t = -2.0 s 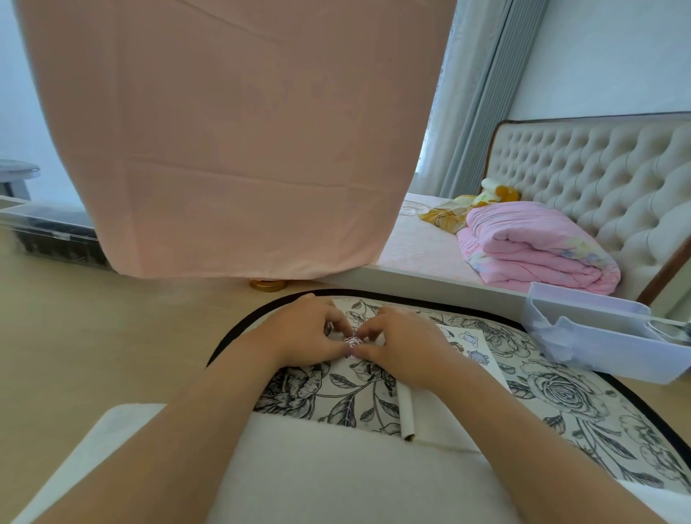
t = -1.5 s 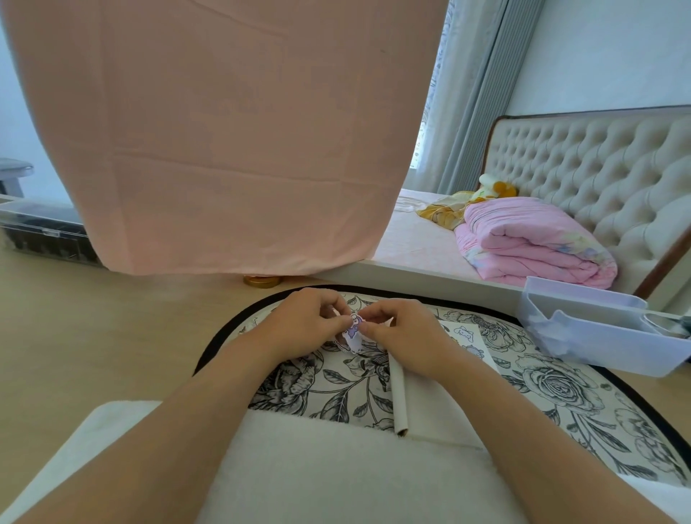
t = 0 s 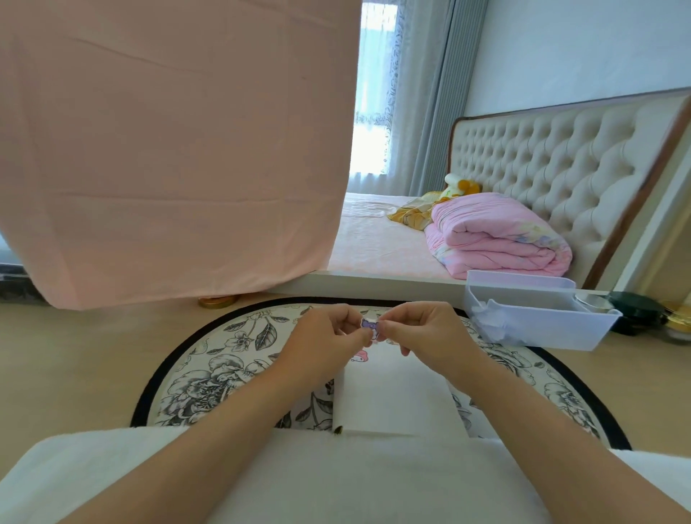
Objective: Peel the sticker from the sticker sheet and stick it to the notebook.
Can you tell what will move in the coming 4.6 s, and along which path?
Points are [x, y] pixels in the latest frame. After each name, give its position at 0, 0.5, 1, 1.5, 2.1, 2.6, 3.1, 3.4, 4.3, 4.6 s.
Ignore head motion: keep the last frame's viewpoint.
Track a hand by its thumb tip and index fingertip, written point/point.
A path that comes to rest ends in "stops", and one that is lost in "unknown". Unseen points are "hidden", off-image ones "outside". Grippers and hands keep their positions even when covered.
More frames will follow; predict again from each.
left hand: [371, 328]/[369, 332] [376, 325]/[380, 328] [373, 328]/[378, 330] [376, 323]/[376, 322] [373, 326]/[376, 326] [376, 333]/[382, 336] [376, 322]/[374, 318] [377, 324]/[380, 331] [366, 321]/[372, 331] [366, 321]/[373, 332]

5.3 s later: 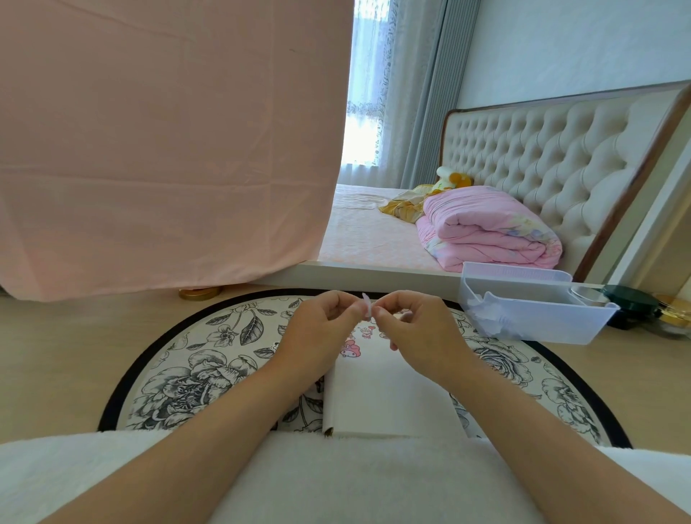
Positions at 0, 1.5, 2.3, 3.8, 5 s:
purple cartoon sticker: [366, 307] [451, 301] [411, 303] [385, 307] [371, 349]
left hand: [363, 302]/[369, 308] [444, 304]/[445, 312] [406, 306]/[413, 322] [357, 322]/[362, 303] [362, 353]/[376, 352]
right hand: [376, 310]/[371, 316] [480, 287]/[480, 293] [414, 312]/[418, 301] [393, 302]/[394, 308] [367, 341]/[380, 345]

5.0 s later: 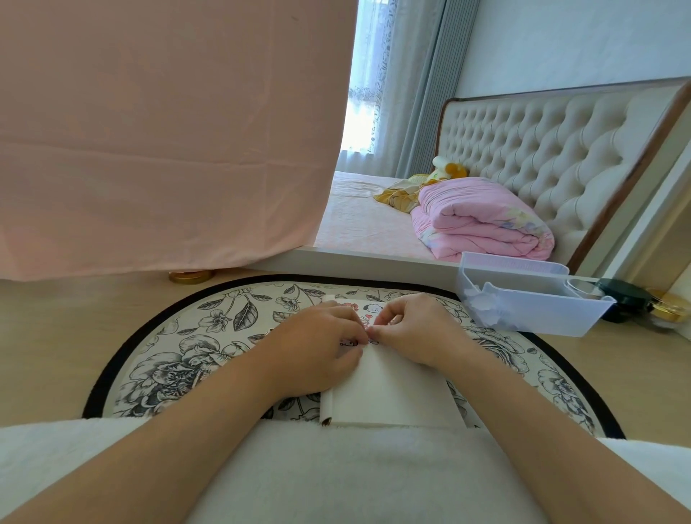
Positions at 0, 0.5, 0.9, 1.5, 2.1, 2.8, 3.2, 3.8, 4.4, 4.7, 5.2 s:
pink bunny sticker: hidden hidden hidden hidden hidden hidden [293, 334] [297, 318] [301, 323] [301, 305] [305, 297]
left hand: [361, 341]/[374, 340] [362, 352]/[375, 339] [367, 352]/[382, 333] [372, 355]/[380, 324] [372, 354]/[383, 335] [365, 342]/[366, 340] [277, 306]/[291, 300] [296, 320]/[291, 319] [300, 327]/[303, 314] [306, 302]/[306, 306] [298, 293]/[303, 281]
right hand: [365, 329]/[378, 333] [390, 346]/[366, 332] [387, 354]/[373, 336] [398, 358]/[380, 343] [392, 359]/[383, 342] [391, 362]/[375, 348] [324, 315]/[309, 304] [288, 323]/[299, 326] [307, 319]/[304, 314] [303, 304]/[303, 285] [313, 291]/[309, 297]

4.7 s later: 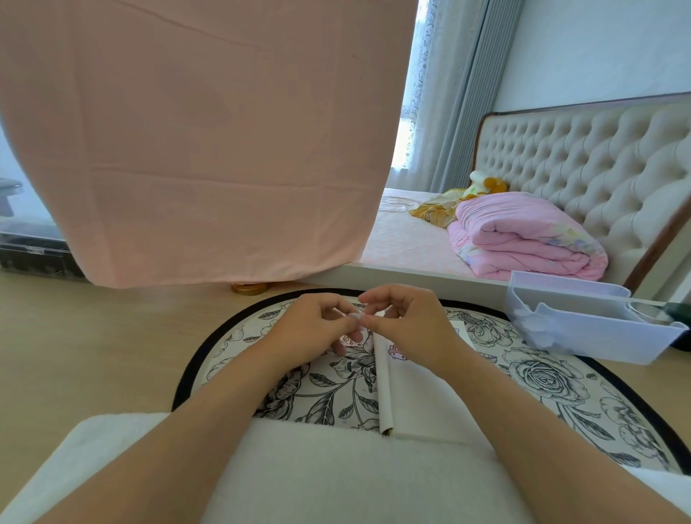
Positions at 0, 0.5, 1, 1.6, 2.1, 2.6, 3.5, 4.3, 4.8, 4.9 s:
pink bunny sticker: [357, 319] [361, 312] [395, 317] [428, 333] [433, 322] [432, 330] [423, 327] [423, 323] [435, 330] [435, 330]
left hand: [362, 316]/[361, 320] [354, 307]/[359, 296] [389, 314]/[390, 316] [425, 324]/[422, 329] [436, 321]/[436, 326] [431, 325]/[437, 333] [423, 325]/[430, 330] [427, 322]/[428, 323] [430, 321]/[437, 330] [430, 321]/[438, 330]
right hand: [359, 318]/[360, 300] [368, 305]/[364, 311] [402, 316]/[399, 325] [435, 327]/[433, 339] [451, 321]/[447, 328] [442, 326]/[443, 330] [440, 321]/[432, 329] stops

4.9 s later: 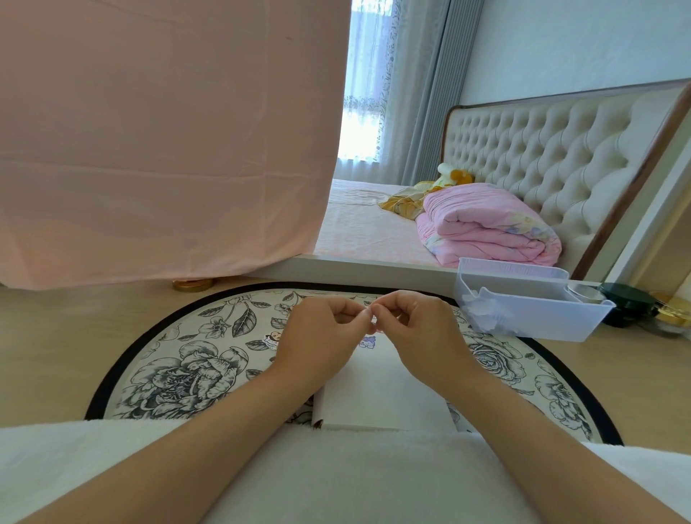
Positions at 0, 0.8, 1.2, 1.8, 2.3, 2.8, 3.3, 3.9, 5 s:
pink bunny sticker: [374, 319] [367, 310] [370, 307] [368, 309] [375, 306] [418, 290] [412, 300] [385, 307] [387, 300]
left hand: [368, 309]/[376, 318] [361, 307]/[365, 317] [363, 303]/[371, 312] [366, 307]/[367, 316] [363, 303]/[368, 311] [405, 290]/[406, 299] [397, 300]/[401, 309] [368, 293]/[384, 307] [375, 298]/[382, 304]
right hand: [376, 307]/[368, 316] [372, 303]/[365, 314] [376, 297]/[369, 308] [374, 304]/[369, 312] [388, 300]/[387, 310] [506, 262]/[503, 269] [443, 276]/[439, 272] [394, 304]/[390, 301] [400, 295]/[397, 301]

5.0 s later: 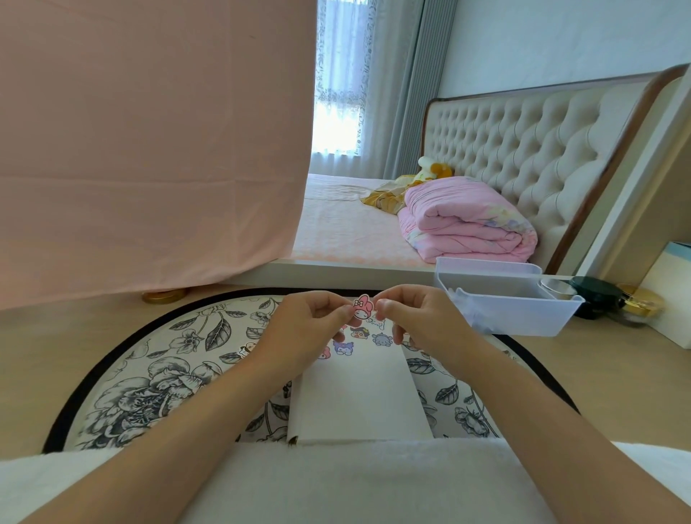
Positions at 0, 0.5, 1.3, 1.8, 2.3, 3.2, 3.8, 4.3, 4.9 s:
pink bunny sticker: [363, 307] [381, 326] [367, 351] stops
left hand: [350, 305]/[358, 312] [355, 341]/[359, 315] [357, 350]/[365, 332] [354, 355]/[366, 358] [358, 361]/[370, 364] [358, 364]/[363, 360] [357, 364]/[362, 353] [362, 367]/[375, 368] [356, 357]/[361, 349]
right hand: [376, 302]/[373, 307] [378, 321]/[386, 332] [362, 343]/[374, 356] [384, 336]/[374, 343] [381, 364]/[357, 337] [392, 383]/[364, 355] [389, 373]/[368, 349] [389, 374]/[369, 355] [388, 371]/[371, 357]

